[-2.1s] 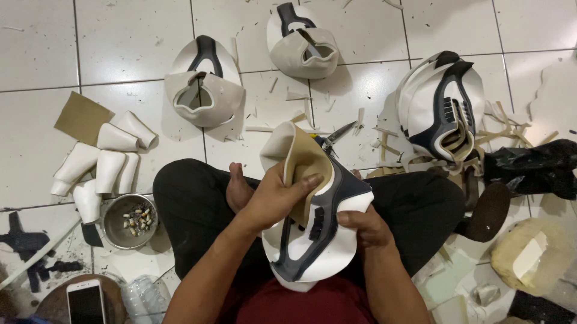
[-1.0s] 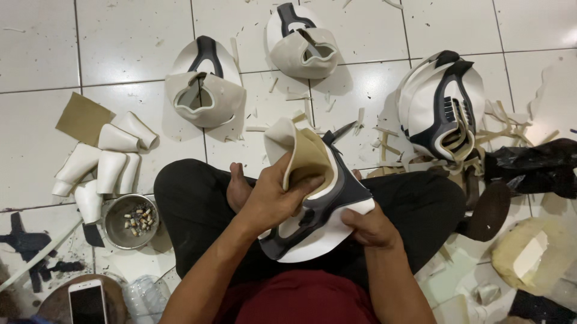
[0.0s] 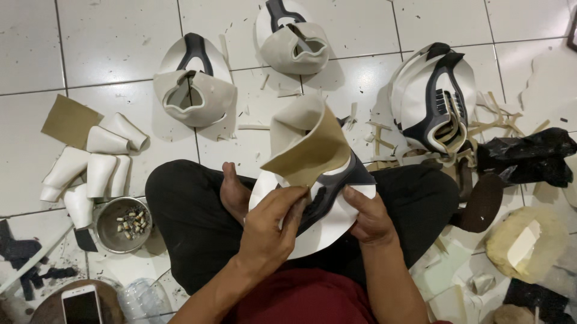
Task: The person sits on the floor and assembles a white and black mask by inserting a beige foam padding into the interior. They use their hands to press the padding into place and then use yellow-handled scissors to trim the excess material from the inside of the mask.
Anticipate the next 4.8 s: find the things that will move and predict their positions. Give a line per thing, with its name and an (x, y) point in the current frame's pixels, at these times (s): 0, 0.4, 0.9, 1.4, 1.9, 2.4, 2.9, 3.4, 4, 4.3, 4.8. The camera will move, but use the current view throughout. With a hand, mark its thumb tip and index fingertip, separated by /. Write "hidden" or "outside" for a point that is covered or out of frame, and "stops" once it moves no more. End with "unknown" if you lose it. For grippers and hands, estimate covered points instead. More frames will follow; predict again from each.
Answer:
left hand: (300, 207)/(306, 193) (307, 200)/(304, 184) (306, 199)/(304, 188) (304, 200)/(301, 184) (302, 195)/(302, 184) (296, 200)/(284, 180) (298, 194)/(287, 180) (290, 194)/(290, 182) (309, 203)/(297, 186) (312, 206)/(300, 190) (310, 214)/(299, 192)
right hand: (346, 195)/(338, 172) (334, 203)/(323, 186) (328, 206)/(322, 186) (333, 206)/(326, 188) (334, 204)/(327, 190) (347, 188)/(337, 171) (331, 199)/(325, 174) (327, 204)/(322, 185) (321, 201)/(316, 191) stops

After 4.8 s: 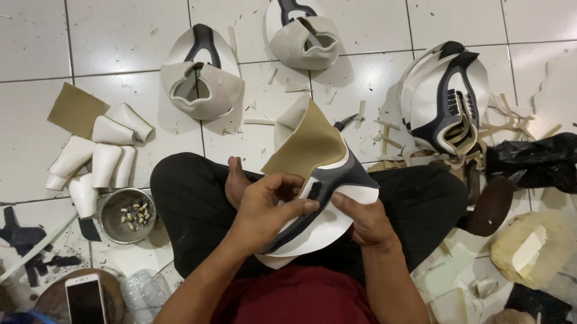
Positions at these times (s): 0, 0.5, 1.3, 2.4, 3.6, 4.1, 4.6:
white and black mask-like shoe upper with beige foam lining: (319, 183) (321, 179) (334, 180) (334, 181) (332, 185) stops
left hand: (318, 211)/(308, 189) (317, 204)/(306, 187) (313, 198)/(280, 156) (334, 207)/(332, 187) (325, 203)/(316, 196) (330, 199)/(316, 195) (321, 211)/(312, 193)
right hand: (331, 199)/(328, 190) (329, 201)/(327, 190) (348, 203)/(347, 181) (348, 196)/(346, 176) (343, 200)/(344, 180) (347, 196)/(349, 177) (353, 189)/(354, 172)

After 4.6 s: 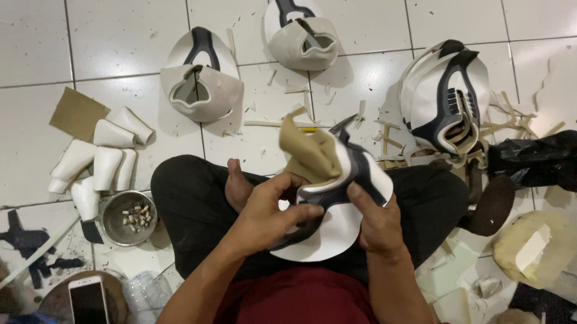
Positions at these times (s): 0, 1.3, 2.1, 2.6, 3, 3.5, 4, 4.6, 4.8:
white and black mask-like shoe upper with beige foam lining: (332, 189) (332, 184) (330, 191) (346, 178) (344, 191) (345, 194) (350, 181) (353, 173) (354, 175)
left hand: (320, 214)/(310, 195) (313, 201)/(312, 184) (324, 201)/(320, 192) (313, 200)/(318, 199) (316, 202)/(310, 146) (324, 206)/(319, 178) (312, 187)/(301, 184) (343, 203)/(336, 181) (343, 206)/(336, 184)
right hand: (351, 191)/(352, 174) (352, 187)/(351, 173) (351, 205)/(351, 181) (371, 196)/(367, 187) (368, 205)/(366, 195) (356, 209)/(358, 196) (375, 185)/(371, 166) (366, 185)/(367, 167) (370, 185)/(372, 168)

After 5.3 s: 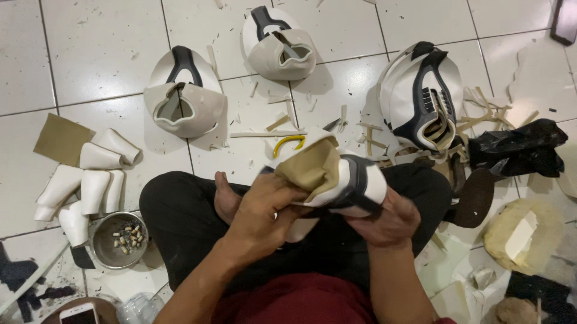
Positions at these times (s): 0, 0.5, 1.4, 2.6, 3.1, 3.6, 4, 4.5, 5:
white and black mask-like shoe upper with beige foam lining: (329, 182) (335, 176) (330, 185) (347, 160) (317, 171) (316, 165) (341, 175) (343, 175) (336, 182)
left hand: (310, 207)/(311, 203) (288, 206)/(297, 194) (311, 215)/(305, 197) (315, 213)/(314, 162) (237, 158)/(263, 163) (281, 191)/(283, 172) (281, 190)/(288, 183) (306, 187)/(302, 185) (309, 189)/(302, 185)
right hand: (401, 202)/(357, 171) (358, 191)/(349, 177) (345, 201)/(343, 182) (326, 217)/(327, 190) (315, 217)/(308, 203) (302, 237)/(303, 200) (326, 213)/(325, 185) (313, 216)/(310, 191) (335, 242)/(323, 218)

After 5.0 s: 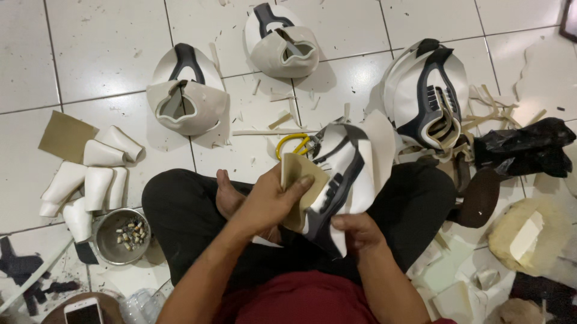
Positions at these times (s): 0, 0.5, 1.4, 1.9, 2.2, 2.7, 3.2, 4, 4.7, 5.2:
white and black mask-like shoe upper with beige foam lining: (338, 180) (333, 179) (338, 181) (309, 162) (317, 166) (323, 169) (320, 166) (327, 170) (332, 170) (329, 177)
left hand: (311, 187)/(304, 183) (312, 192)/(308, 181) (310, 193)/(306, 180) (286, 162)/(282, 158) (296, 208)/(295, 171) (291, 199)/(294, 167) (302, 200)/(297, 191) (299, 212)/(299, 216) (295, 197)/(283, 188) (272, 171)/(257, 155)
right hand: (337, 240)/(325, 216) (325, 224)/(316, 191) (326, 230)/(314, 201) (332, 214)/(325, 184) (332, 193)/(328, 177) (318, 207)/(319, 187) (333, 179)/(332, 167) (358, 187)/(327, 177) (333, 202)/(335, 167) (331, 202)/(335, 169)

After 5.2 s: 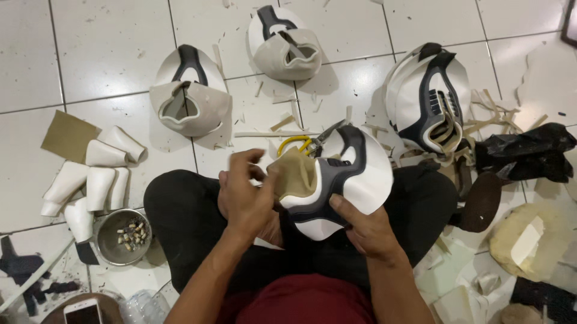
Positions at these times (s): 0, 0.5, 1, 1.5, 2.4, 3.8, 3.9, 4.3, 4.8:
white and black mask-like shoe upper with beige foam lining: (332, 180) (343, 175) (341, 177) (350, 167) (347, 166) (351, 166) (351, 166) (357, 166) (359, 174)
left hand: (275, 173)/(260, 157) (323, 212)/(314, 189) (315, 212)/(309, 197) (317, 215)/(311, 208) (322, 207)/(311, 196) (318, 199)/(306, 188) (322, 204)/(308, 180) (315, 197)/(307, 187) (315, 202)/(311, 199)
right hand: (334, 205)/(338, 172) (334, 202)/(337, 178) (334, 205)/(333, 185) (352, 197)/(353, 167) (341, 194)/(345, 167) (338, 194)/(339, 168) (340, 195)/(342, 169) (336, 199)/(339, 170) (352, 208)/(349, 181)

